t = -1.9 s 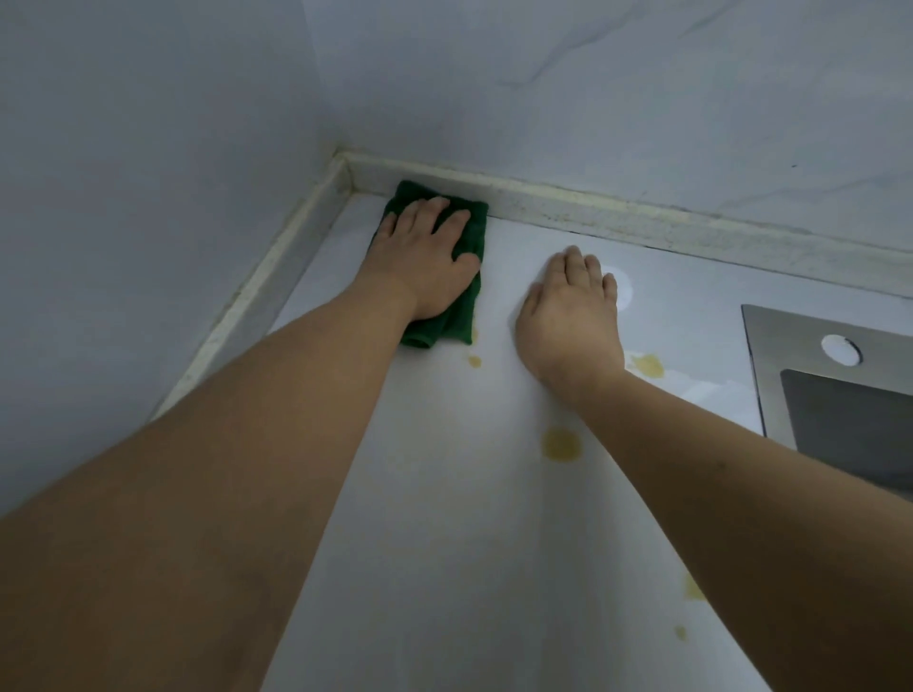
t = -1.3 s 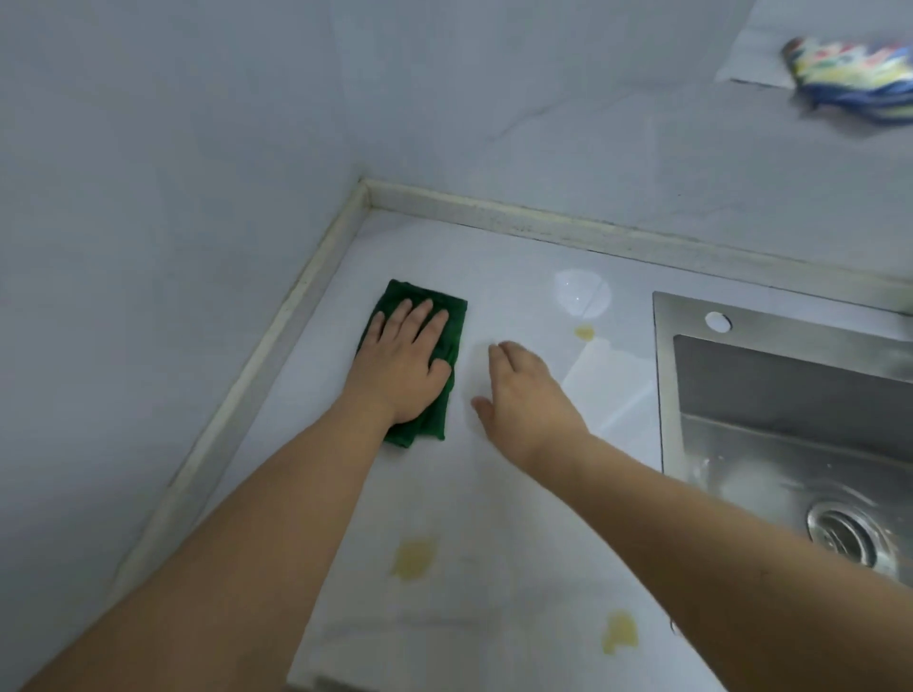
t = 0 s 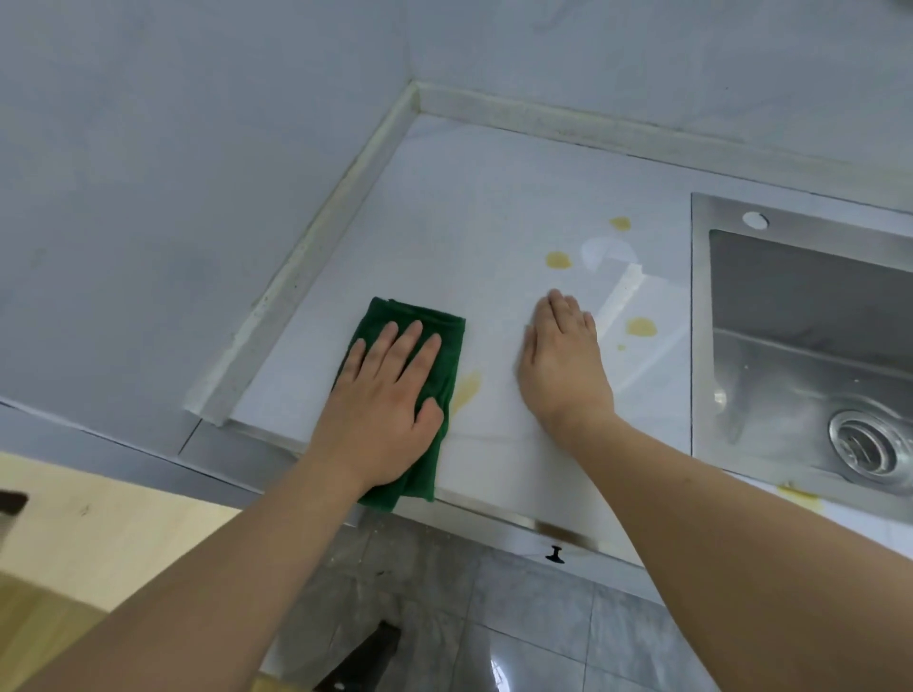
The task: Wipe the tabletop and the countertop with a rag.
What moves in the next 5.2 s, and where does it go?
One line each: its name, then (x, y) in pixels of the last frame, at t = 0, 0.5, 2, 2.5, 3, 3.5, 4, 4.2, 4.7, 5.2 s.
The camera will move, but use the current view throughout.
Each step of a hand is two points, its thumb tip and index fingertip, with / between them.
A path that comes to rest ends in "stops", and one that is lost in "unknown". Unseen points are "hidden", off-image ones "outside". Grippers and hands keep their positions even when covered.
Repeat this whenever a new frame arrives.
green rag: (402, 402) (418, 357) (492, 318) (502, 259) (506, 206) (512, 172) (536, 183) (551, 182) (551, 202) (548, 260)
left hand: (430, 395)/(432, 330) (447, 347)/(448, 290) (527, 305)/(519, 249) (537, 247)/(526, 200) (537, 196)/(531, 156) (540, 165)/(538, 130) (569, 174)/(562, 139) (584, 172)/(579, 138) (582, 195)/(580, 157) (581, 250)/(578, 203)
right hand: (538, 325)/(546, 298) (538, 326)/(547, 297) (676, 244)/(702, 225) stops

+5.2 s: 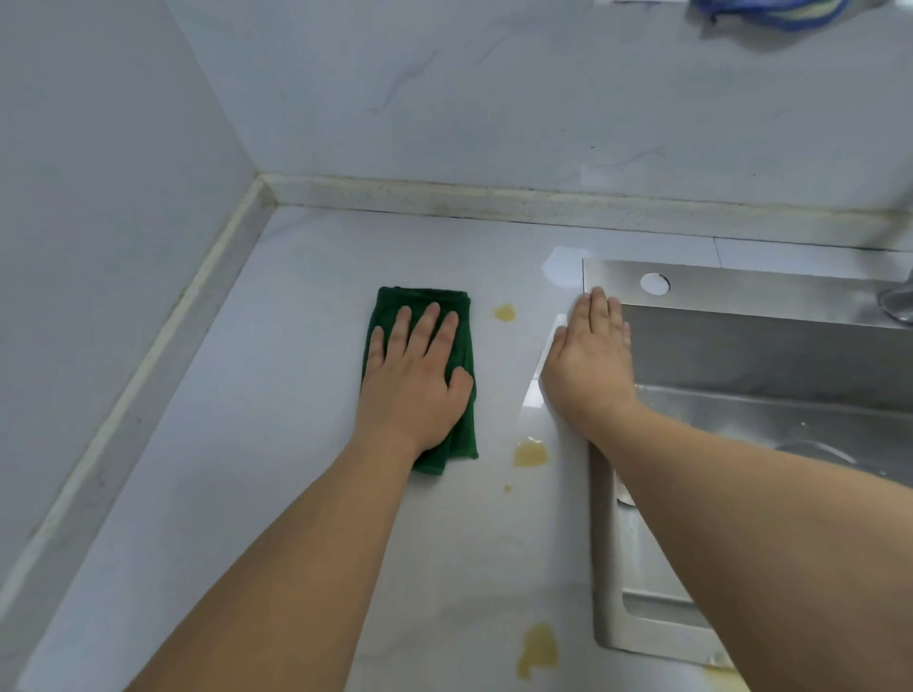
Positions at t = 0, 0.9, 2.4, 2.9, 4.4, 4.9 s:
green rag: (421, 378) (424, 394) (384, 622) (399, 668) (453, 331) (461, 274)
left hand: (456, 363)/(448, 305) (461, 383)/(454, 321) (428, 609)/(424, 507) (452, 650)/(439, 533) (488, 315)/(482, 261) (495, 256)/(488, 212)
right hand: (567, 328)/(591, 294) (568, 327)/(592, 294) (580, 425)/(594, 374) (583, 432)/(598, 380) (595, 282)/(611, 259) (599, 286)/(610, 259)

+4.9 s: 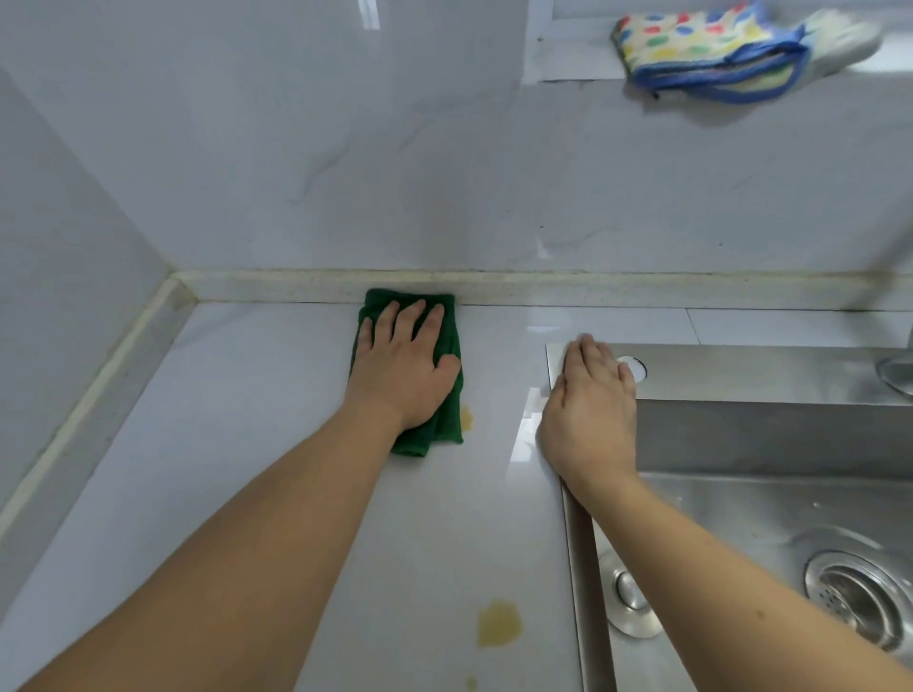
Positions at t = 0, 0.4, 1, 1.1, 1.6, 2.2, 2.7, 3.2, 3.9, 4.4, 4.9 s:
green rag: (408, 371) (426, 373) (429, 378) (430, 383) (430, 433) (420, 595) (419, 577) outside outside outside (465, 603)
left hand: (445, 349)/(434, 298) (463, 353)/(451, 301) (461, 362)/(453, 310) (463, 368)/(455, 314) (465, 418)/(458, 357) (470, 576)/(460, 475) (466, 565)/(457, 474) outside/(448, 591) outside outside/(489, 650) (516, 578)/(492, 481)
right hand: (566, 379)/(576, 341) (566, 377)/(580, 338) (567, 378)/(579, 339) (567, 377)/(579, 338) (568, 376)/(580, 339) (567, 381)/(579, 341) (610, 621)/(615, 542) (617, 677)/(617, 606) outside/(607, 662) (616, 676)/(616, 590) (623, 636)/(624, 546)

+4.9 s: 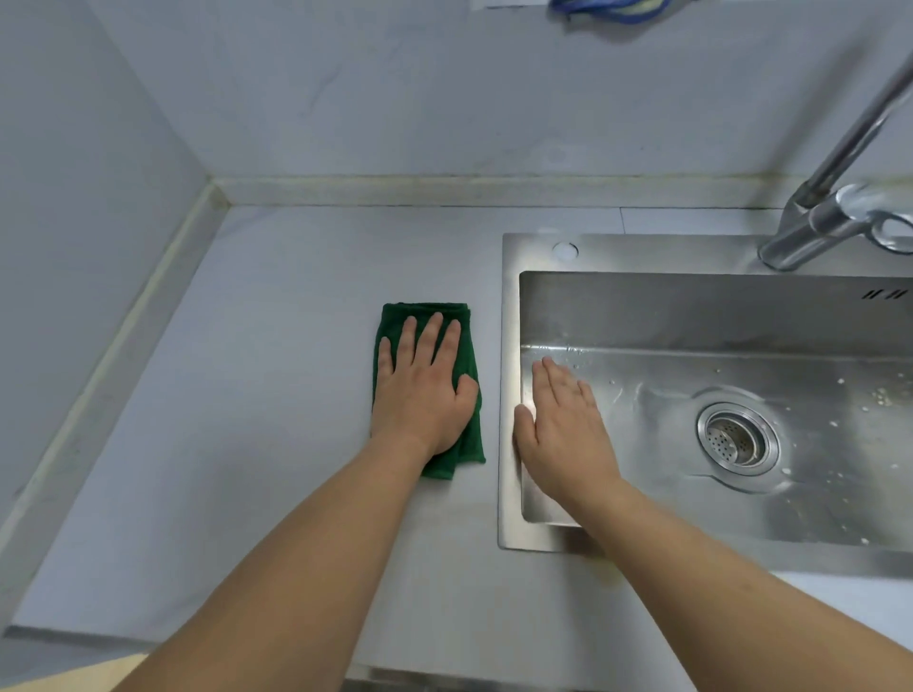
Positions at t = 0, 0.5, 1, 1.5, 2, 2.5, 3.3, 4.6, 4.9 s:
green rag: (428, 388) (432, 314) (435, 255) (463, 255) (463, 274) (458, 350) (439, 566) (587, 614) (655, 627)
left hand: (462, 371)/(449, 315) (463, 296)/(449, 250) (462, 237)/(451, 198) (491, 237)/(486, 198) (491, 260)/(491, 222) (489, 339)/(490, 293) (482, 544)/(479, 470) (526, 599)/(517, 534) (572, 604)/(579, 548)
right hand: (527, 400)/(539, 358) (522, 272)/(550, 236) (539, 262)/(552, 237) (547, 265)/(553, 232) (540, 274)/(553, 240) (539, 402)/(549, 359) (555, 528)/(567, 481) (695, 681)/(634, 634) (711, 643)/(671, 596)

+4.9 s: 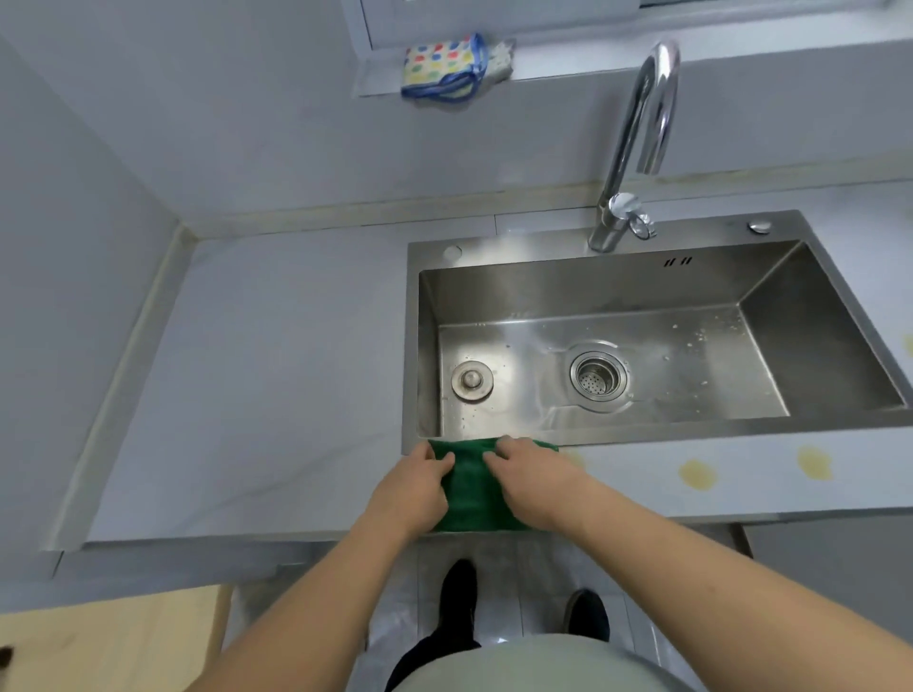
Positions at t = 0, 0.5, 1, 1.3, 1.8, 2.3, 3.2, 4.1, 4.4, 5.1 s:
green rag: (488, 484) (515, 481) (548, 476) (524, 478) (623, 471) (574, 477) (788, 464) (779, 463) (909, 458) (891, 462)
left hand: (440, 478)/(452, 450) (462, 498)/(461, 465) (494, 495)/(493, 461) (476, 492)/(463, 463) (581, 483)/(567, 444) (518, 496)/(511, 462) (731, 474)/(721, 430) (712, 493)/(697, 447) (852, 469)/(821, 428) (836, 484)/(804, 439)
right hand: (508, 482)/(497, 465) (529, 508)/(507, 457) (570, 492)/(544, 444) (547, 497)/(520, 448) (669, 491)/(623, 443) (608, 498)/(572, 447) (843, 489)/(785, 434) (832, 485)/(777, 432) outside/(908, 424) outside/(866, 437)

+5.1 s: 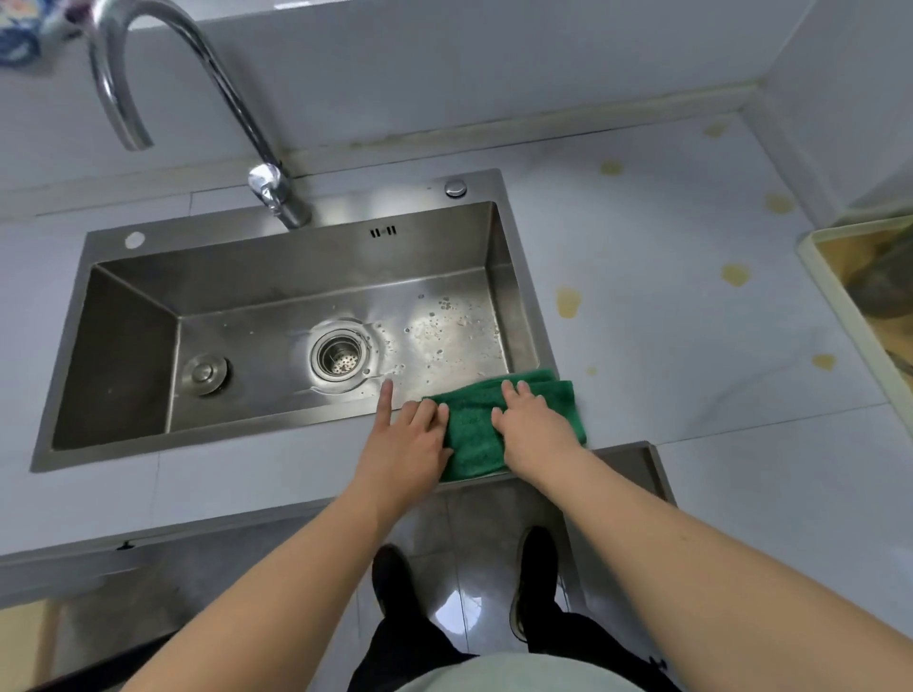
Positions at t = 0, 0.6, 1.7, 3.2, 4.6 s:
green rag: (502, 424) (595, 397) (501, 438) (136, 216) (259, 238)
left hand: (445, 452)/(435, 409) (544, 411)/(534, 402) (448, 448)/(446, 393) (93, 190)/(84, 160) (283, 264)/(267, 227)
right hand: (518, 431)/(494, 400) (603, 397)/(577, 375) (524, 421)/(515, 391) (155, 216)/(174, 219) (353, 256)/(362, 221)

